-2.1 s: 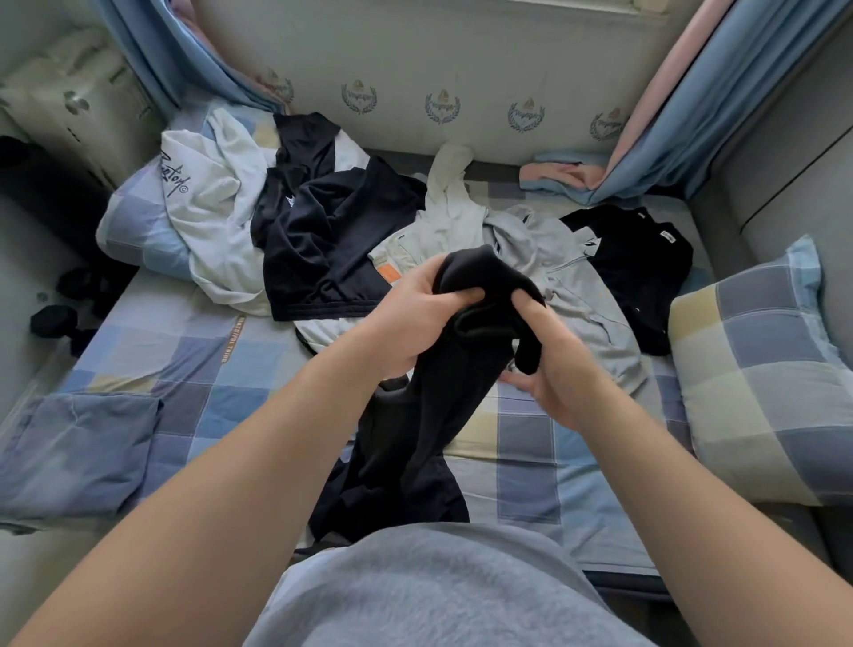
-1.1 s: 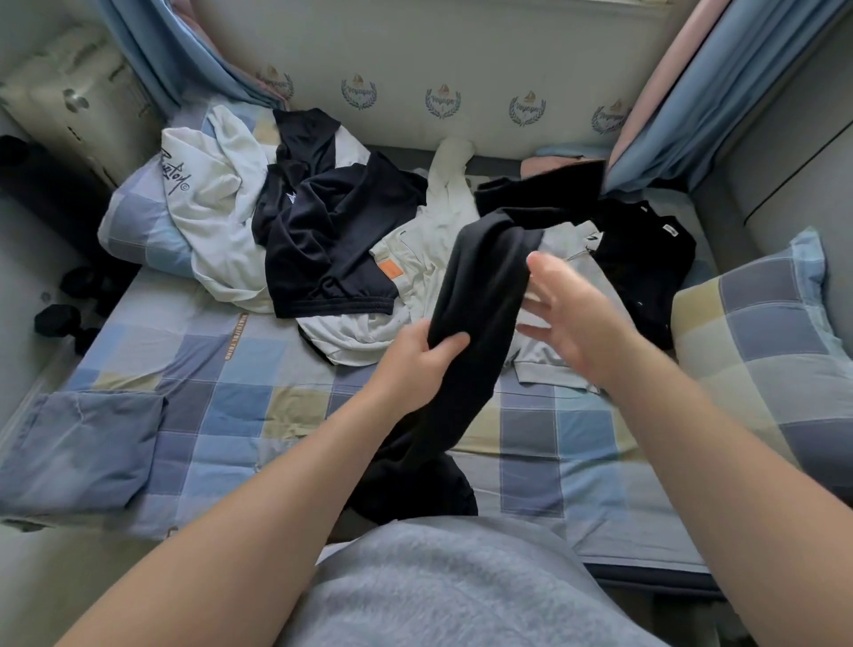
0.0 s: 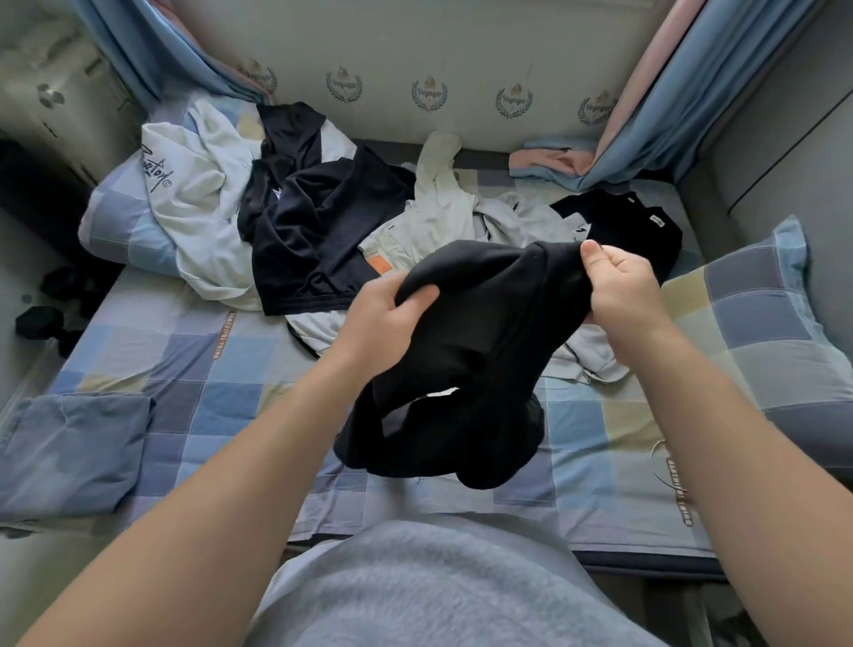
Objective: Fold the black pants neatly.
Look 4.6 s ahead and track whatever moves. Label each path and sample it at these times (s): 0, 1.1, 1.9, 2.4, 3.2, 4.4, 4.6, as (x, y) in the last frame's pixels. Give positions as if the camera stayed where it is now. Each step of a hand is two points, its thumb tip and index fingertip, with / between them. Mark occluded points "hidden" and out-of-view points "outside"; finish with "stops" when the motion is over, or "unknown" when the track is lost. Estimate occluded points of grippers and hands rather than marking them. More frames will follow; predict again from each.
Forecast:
black pants: (467, 354) (460, 376) (388, 384) (385, 378) (460, 342) (452, 372) (468, 377)
left hand: (435, 286)/(444, 292) (456, 340)/(382, 279) (406, 250)/(422, 262) (375, 244)/(402, 268) (436, 315)/(445, 318) (393, 299)/(320, 271) (454, 295)/(436, 246)
right hand: (585, 238)/(565, 277) (505, 283)/(485, 267) (431, 379)/(443, 327) (384, 402)/(386, 376) (504, 268)/(485, 268) (473, 300)/(484, 319) (465, 273)/(468, 296)

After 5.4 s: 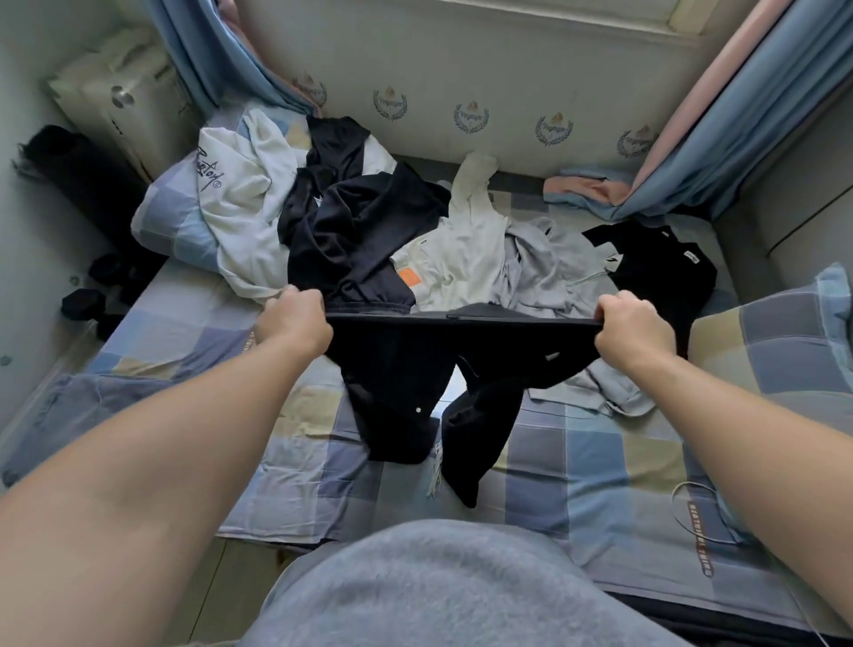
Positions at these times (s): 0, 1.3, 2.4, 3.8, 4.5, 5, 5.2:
black pants: (446, 367) outside outside outside outside hidden hidden
left hand: (309, 322)/(318, 317) outside unknown
right hand: (613, 327)/(603, 322) outside unknown

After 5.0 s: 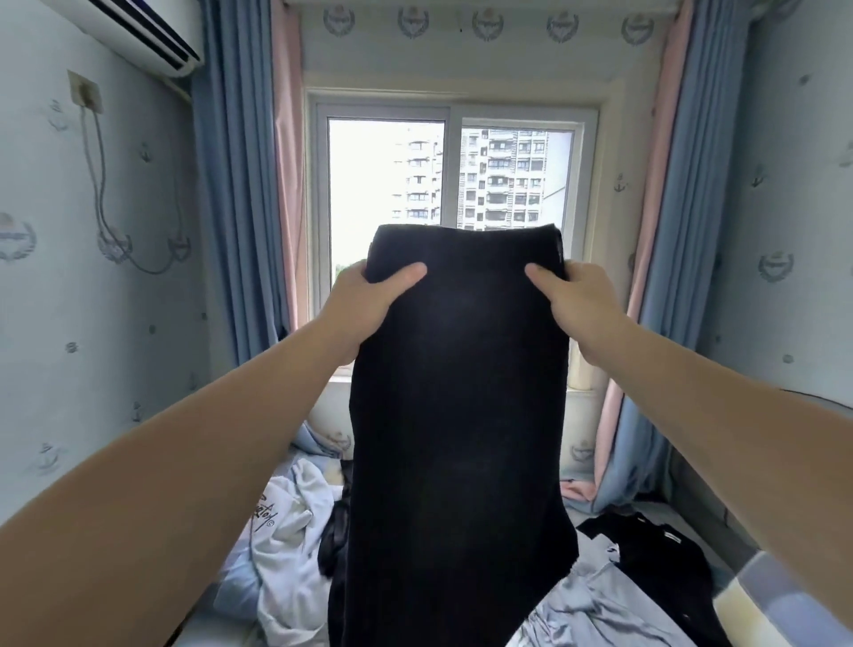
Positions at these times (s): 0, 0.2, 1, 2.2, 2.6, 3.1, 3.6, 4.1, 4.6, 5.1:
black pants: (460, 460) (488, 524) (465, 573) outside outside outside outside outside outside outside
left hand: (422, 265)/(410, 265) (424, 266)/(415, 289) (429, 464)/(422, 465) outside outside outside outside outside outside unknown
right hand: (529, 261)/(527, 274) (557, 276)/(556, 289) (488, 454)/(493, 459) outside outside outside outside outside outside unknown

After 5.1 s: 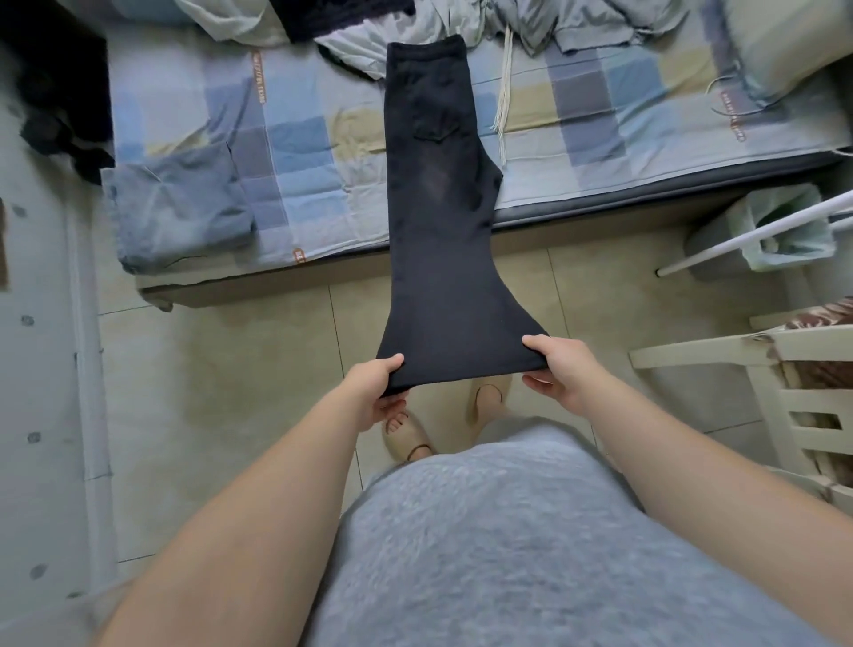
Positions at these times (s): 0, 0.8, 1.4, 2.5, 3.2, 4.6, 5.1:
black pants: (444, 213) (464, 80) (440, 105) (436, 143) (442, 162) (451, 135) (445, 149)
left hand: (405, 358)/(399, 369) (406, 45)/(412, 58) (391, 15)/(401, 29) (408, 208)/(393, 214) (412, 240)/(410, 244) (424, 98)/(419, 99) (430, 147)/(419, 125)
right hand: (521, 340)/(522, 344) (527, 50)/(526, 60) (482, 21)/(477, 37) (469, 208)/(490, 207) (480, 239)/(483, 237) (474, 110)/(476, 107) (456, 149)/(473, 124)

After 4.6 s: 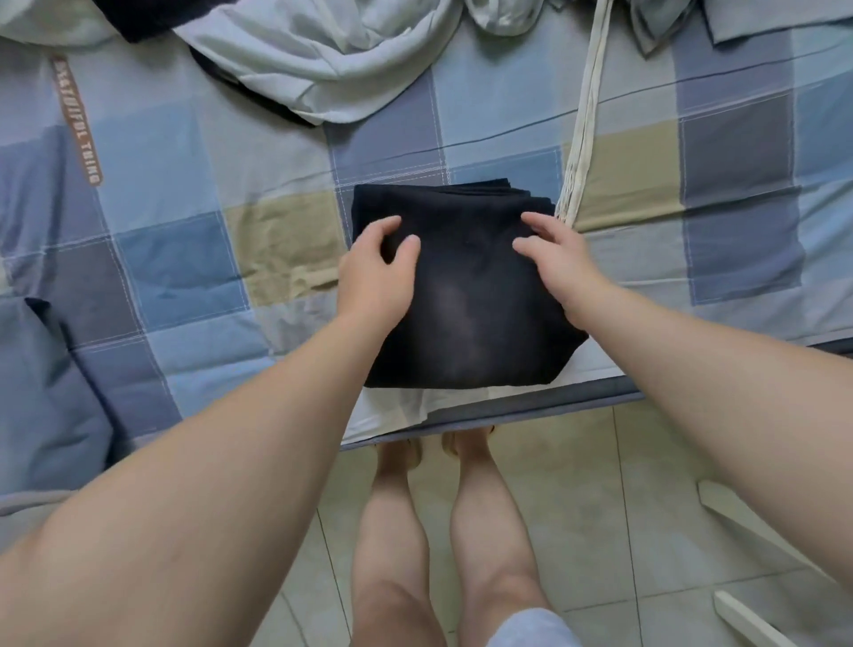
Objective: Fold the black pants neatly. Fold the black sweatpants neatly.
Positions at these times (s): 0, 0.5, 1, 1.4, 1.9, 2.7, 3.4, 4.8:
black pants: (467, 287) (451, 279) (459, 284) (452, 352) (70, 484) outside outside outside
left hand: (410, 232)/(401, 216) (426, 283)/(405, 232) (394, 253)/(373, 266) (357, 291)/(360, 317) (53, 391)/(101, 410) outside outside (136, 201)/(117, 161)
right hand: (517, 239)/(521, 214) (476, 277)/(509, 225) (507, 269)/(508, 274) (516, 298)/(514, 288) (237, 361)/(261, 340) outside outside (273, 140)/(273, 129)

